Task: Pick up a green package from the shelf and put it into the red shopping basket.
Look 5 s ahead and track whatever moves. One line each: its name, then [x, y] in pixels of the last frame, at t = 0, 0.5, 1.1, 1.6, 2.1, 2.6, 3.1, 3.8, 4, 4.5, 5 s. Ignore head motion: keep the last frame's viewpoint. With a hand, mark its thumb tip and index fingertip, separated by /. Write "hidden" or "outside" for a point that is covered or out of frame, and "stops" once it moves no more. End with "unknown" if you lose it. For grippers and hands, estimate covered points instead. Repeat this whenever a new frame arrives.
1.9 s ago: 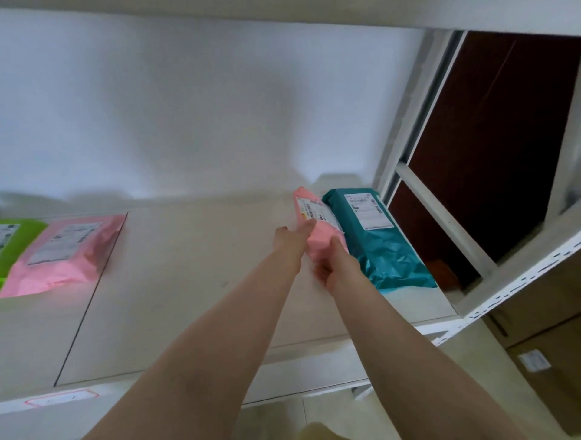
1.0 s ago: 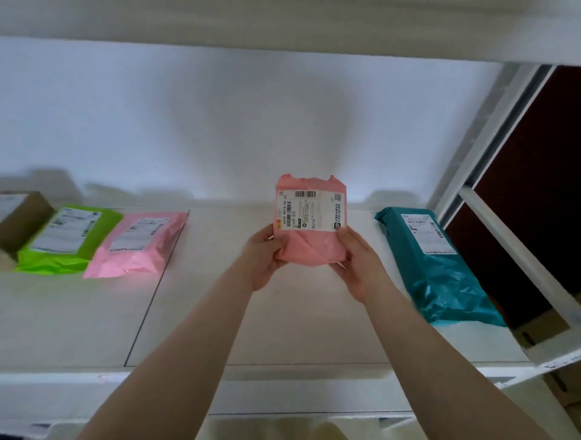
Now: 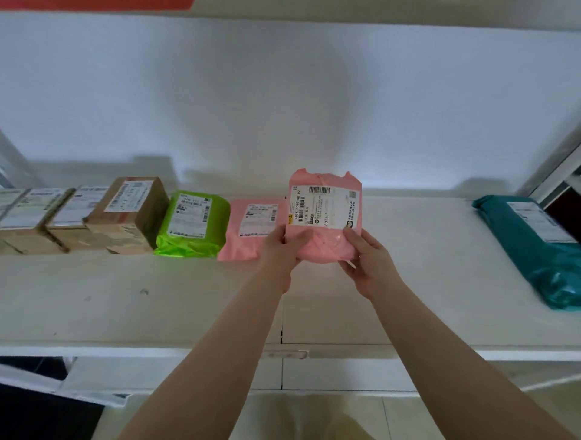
plump pink mailer package: [324, 216] [332, 216] [329, 234] [329, 233] [328, 228] [319, 224] [322, 222] [319, 221] stops
left hand: [310, 235]/[303, 222] [318, 233]/[313, 222] [308, 228]/[314, 212] [310, 219]/[308, 210] [317, 236]/[310, 236] [315, 242]/[315, 249] [317, 234]/[326, 251] [328, 232]/[344, 253] [327, 230]/[343, 252] [342, 233]/[353, 258] [440, 221]/[437, 238]
right hand: [344, 232]/[342, 223] [352, 231]/[349, 223] [372, 233]/[362, 219] [377, 242]/[363, 228] [349, 235]/[344, 235] [335, 228]/[336, 228] [338, 226]/[339, 236] [337, 230]/[335, 240] [338, 232]/[337, 243] [350, 229]/[351, 236] [480, 214]/[475, 222]

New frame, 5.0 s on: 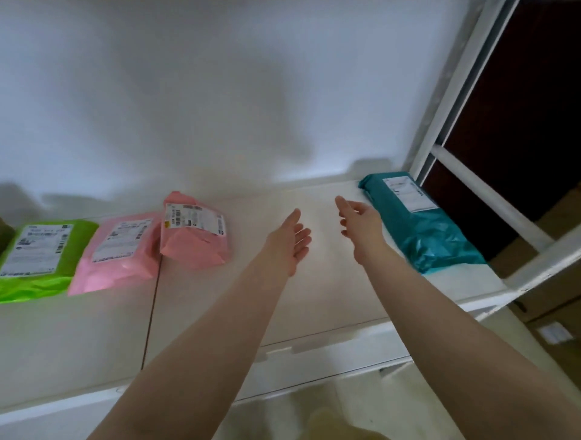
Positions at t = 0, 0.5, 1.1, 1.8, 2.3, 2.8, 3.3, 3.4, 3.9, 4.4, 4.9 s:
dark teal-green mailer package: [419, 220] [412, 221] [396, 223] [320, 191] [307, 204] [369, 312] outside outside outside outside outside
left hand: [303, 210]/[308, 227] [410, 200]/[404, 222] [414, 197]/[397, 217] [348, 193]/[322, 204] [332, 238]/[314, 239] [299, 319]/[287, 295] outside outside outside outside outside
right hand: [338, 197]/[340, 204] [442, 195]/[450, 202] [424, 214]/[432, 211] [389, 201]/[401, 205] [357, 230]/[348, 231] [440, 381]/[434, 369] outside outside unknown

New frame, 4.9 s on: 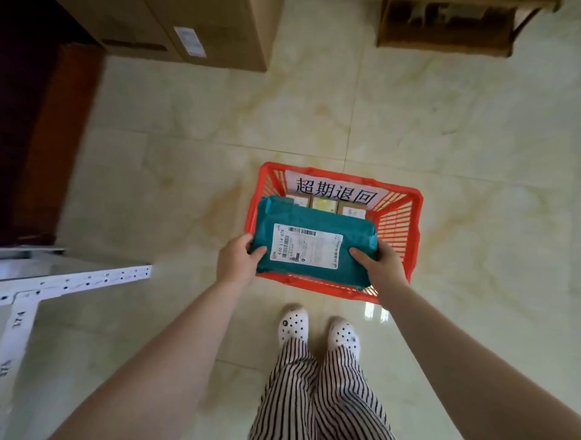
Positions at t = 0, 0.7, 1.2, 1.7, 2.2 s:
dark teal-green mailer package: [315, 243] [304, 250] stops
left hand: [264, 249]/[259, 249] [273, 250]/[272, 246] [279, 251]/[277, 247] stops
right hand: [352, 248]/[358, 239] [327, 253]/[333, 247] [325, 255]/[332, 250] [316, 256]/[334, 249] [318, 257]/[341, 252]

